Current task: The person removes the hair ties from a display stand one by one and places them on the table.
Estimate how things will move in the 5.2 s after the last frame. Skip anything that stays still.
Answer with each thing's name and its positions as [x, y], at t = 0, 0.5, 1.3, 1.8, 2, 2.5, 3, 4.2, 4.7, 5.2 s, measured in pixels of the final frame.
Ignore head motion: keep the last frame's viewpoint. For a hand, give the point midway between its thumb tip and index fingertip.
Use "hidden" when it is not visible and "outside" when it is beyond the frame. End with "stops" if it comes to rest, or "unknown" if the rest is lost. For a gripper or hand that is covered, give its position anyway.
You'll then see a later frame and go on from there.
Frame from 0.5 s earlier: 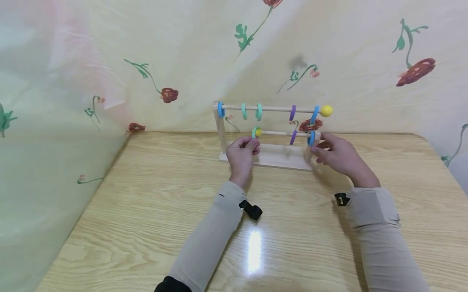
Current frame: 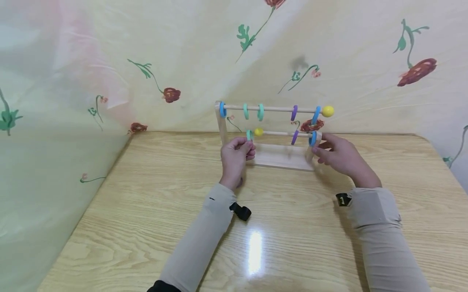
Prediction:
mint green hair tie: [249, 135] [247, 145] [259, 174] [258, 180] [259, 183] stops
purple hair tie: [295, 137] [295, 137] [295, 137] [295, 137] [295, 137] [295, 137] [295, 137] [297, 136] [288, 136] [273, 136]
left hand: [260, 142] [256, 152] [263, 177] [263, 181] [262, 184] [260, 182] [275, 158] [308, 143] [298, 142] [284, 142]

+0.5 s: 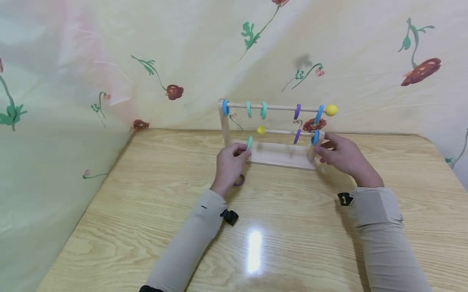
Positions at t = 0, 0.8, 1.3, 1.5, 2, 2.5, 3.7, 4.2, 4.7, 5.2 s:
mint green hair tie: [249, 144] [261, 172] [260, 178] [261, 181] stops
purple hair tie: [297, 136] [297, 136] [297, 136] [297, 136] [297, 136] [297, 136] [299, 135] [291, 134] [275, 135] [266, 132]
left hand: [258, 150] [266, 176] [265, 180] [264, 182] [262, 181] [277, 156] [311, 142] [300, 141] [287, 140] [277, 138]

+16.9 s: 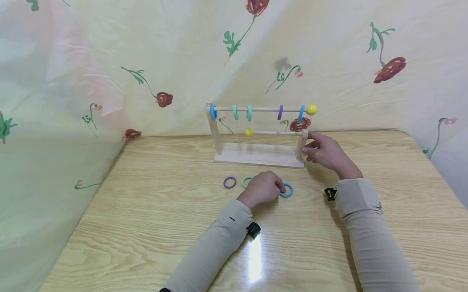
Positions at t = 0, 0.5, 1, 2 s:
left hand: [287, 193] [272, 158] [213, 130] [255, 178]

